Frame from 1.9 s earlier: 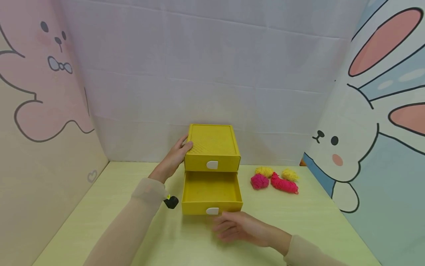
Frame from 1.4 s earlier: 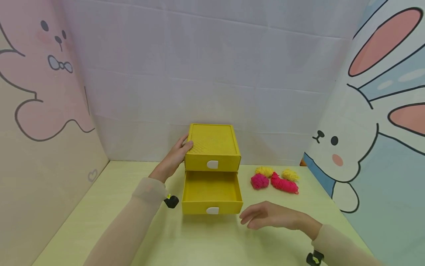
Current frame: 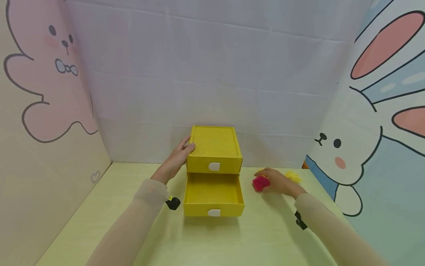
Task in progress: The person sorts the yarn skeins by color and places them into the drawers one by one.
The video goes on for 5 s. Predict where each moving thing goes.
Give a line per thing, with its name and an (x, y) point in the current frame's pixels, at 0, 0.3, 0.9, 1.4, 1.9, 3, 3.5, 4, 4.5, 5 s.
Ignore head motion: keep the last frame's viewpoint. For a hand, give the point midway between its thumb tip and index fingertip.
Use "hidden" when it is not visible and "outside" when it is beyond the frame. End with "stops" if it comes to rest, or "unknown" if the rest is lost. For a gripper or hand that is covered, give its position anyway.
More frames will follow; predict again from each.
round magenta yarn skein: (261, 183) (261, 184) (259, 190) (259, 187) (250, 180) (204, 190) (199, 194) stops
right hand: (257, 183) (258, 185) (256, 193) (255, 190) (245, 184) (199, 191) (194, 195) (192, 193) (206, 189) (232, 191)

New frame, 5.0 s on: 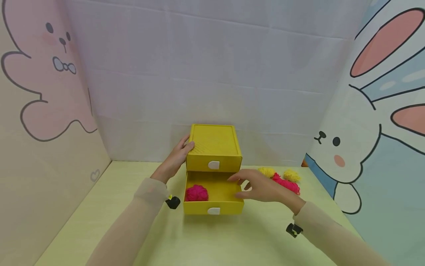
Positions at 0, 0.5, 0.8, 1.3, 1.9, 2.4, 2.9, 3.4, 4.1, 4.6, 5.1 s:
long red-pink yarn skein: (287, 185) (287, 185) (287, 185) (283, 184) (282, 183) (282, 184) (277, 188) (270, 182) (248, 178) (228, 183) (218, 190)
right hand: (231, 189) (254, 197) (266, 193) (277, 183) (277, 183) (277, 187) (271, 189) (264, 184) (243, 180) (225, 185) (214, 192)

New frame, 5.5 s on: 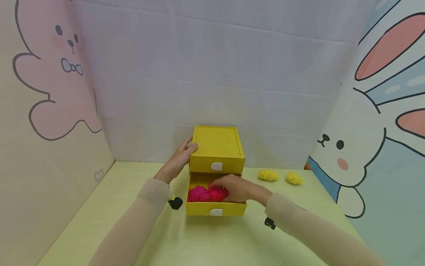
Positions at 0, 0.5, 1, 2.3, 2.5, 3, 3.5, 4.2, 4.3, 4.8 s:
yellow drawer with white handle: (216, 199) (216, 199) (216, 199) (216, 199) (216, 199) (216, 198) (216, 192) (216, 183) (216, 183) (216, 179)
right hand: (213, 196) (220, 188) (235, 183) (230, 224) (223, 220) (212, 213) (210, 204) (211, 189) (210, 187) (210, 182)

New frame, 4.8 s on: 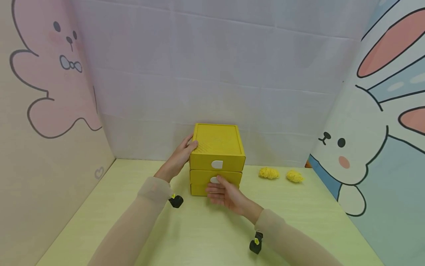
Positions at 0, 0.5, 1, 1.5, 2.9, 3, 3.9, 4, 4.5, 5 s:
yellow drawer with white handle: (212, 191) (212, 191) (212, 191) (212, 191) (215, 190) (215, 189) (215, 190) (215, 190) (215, 194) (215, 199)
right hand: (211, 181) (211, 180) (211, 180) (220, 187) (212, 194) (212, 194) (211, 195) (211, 195) (210, 201) (210, 211)

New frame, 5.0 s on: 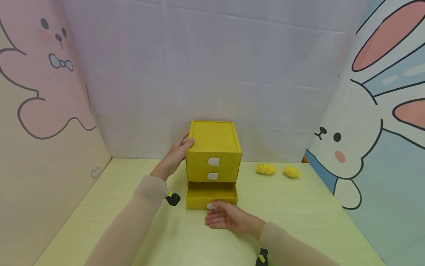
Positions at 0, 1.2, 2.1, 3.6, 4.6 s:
yellow drawer with white handle: (212, 197) (212, 205) stops
right hand: (208, 208) (207, 225) (208, 227) (260, 203) (260, 170)

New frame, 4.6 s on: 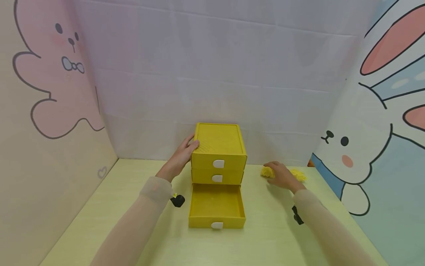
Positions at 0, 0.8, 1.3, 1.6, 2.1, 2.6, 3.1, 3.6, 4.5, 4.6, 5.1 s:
yellow yarn skein: (268, 172) (266, 180) (265, 188) (261, 189) (247, 189) (223, 197) (208, 201) (203, 206) (207, 209) stops
right hand: (265, 173) (264, 182) (262, 189) (257, 189) (243, 190) (220, 197) (204, 202) (199, 206) (211, 198) (216, 195) (244, 192)

